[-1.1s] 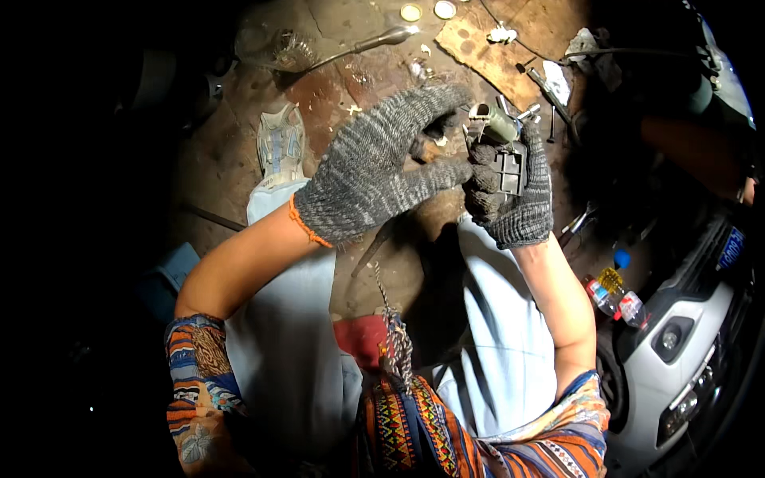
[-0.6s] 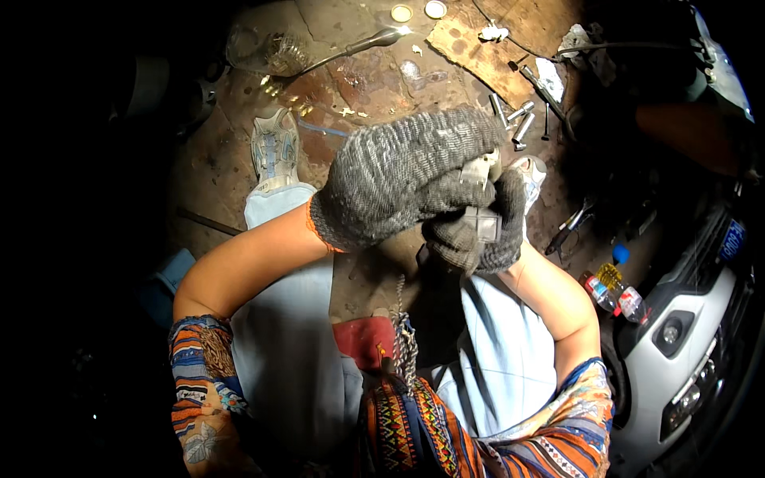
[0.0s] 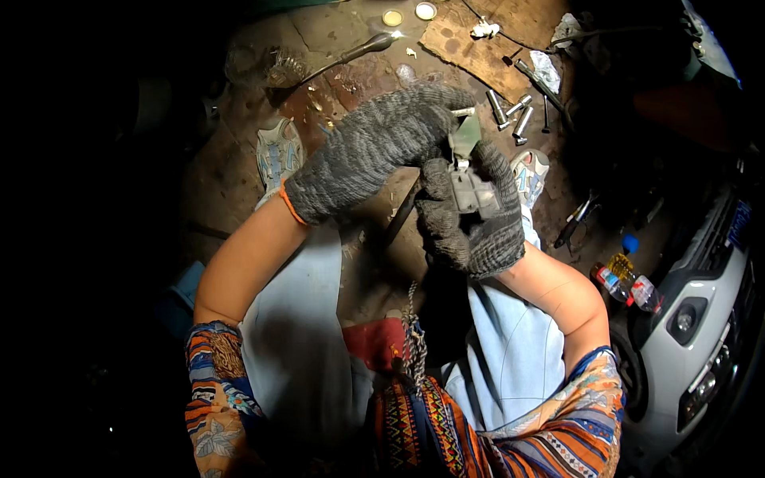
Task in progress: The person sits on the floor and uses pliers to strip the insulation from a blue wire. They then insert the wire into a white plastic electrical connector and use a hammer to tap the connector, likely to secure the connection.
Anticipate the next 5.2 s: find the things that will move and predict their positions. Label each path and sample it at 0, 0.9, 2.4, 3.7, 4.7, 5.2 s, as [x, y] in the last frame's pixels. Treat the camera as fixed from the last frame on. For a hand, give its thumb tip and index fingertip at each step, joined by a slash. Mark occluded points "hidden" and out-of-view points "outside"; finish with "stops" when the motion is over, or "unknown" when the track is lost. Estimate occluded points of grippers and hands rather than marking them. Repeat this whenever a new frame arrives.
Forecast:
white and grey connector assembly with blue wire: [469, 170] [422, 150] [304, 194] [425, 214] [393, 144] [400, 126]
grey sandpaper sheet: hidden hidden hidden [381, 126] [372, 96] [376, 90]
left hand: [448, 126]/[462, 103] [407, 149]/[407, 108] [298, 162]/[310, 158] [393, 199]/[406, 206] [365, 128]/[375, 109] [361, 126]/[379, 111]
right hand: [488, 144]/[439, 162] [477, 141]/[474, 124] [431, 264]/[434, 252] [462, 194]/[446, 186] [402, 118]/[385, 130] [386, 104]/[407, 109]

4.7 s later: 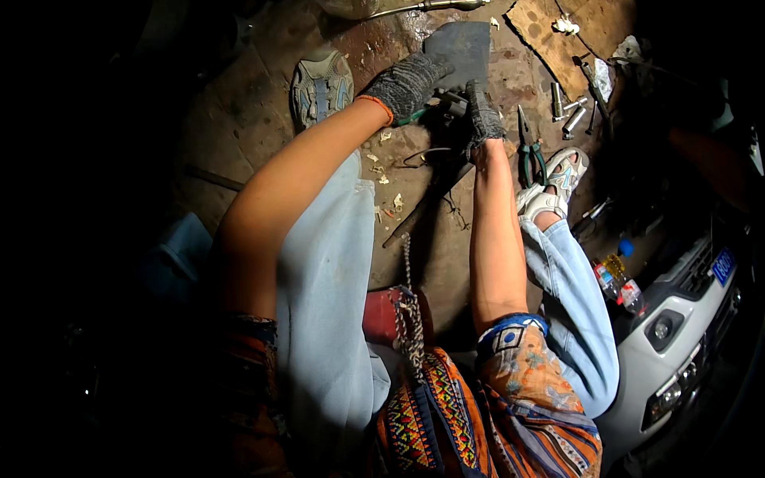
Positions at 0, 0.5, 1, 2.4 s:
white and grey connector assembly with blue wire: [457, 105] [465, 89] [462, 82] hidden
right hand: [474, 82]/[450, 89] [459, 64]/[473, 74] [463, 65]/[489, 66] [470, 65]/[490, 70]

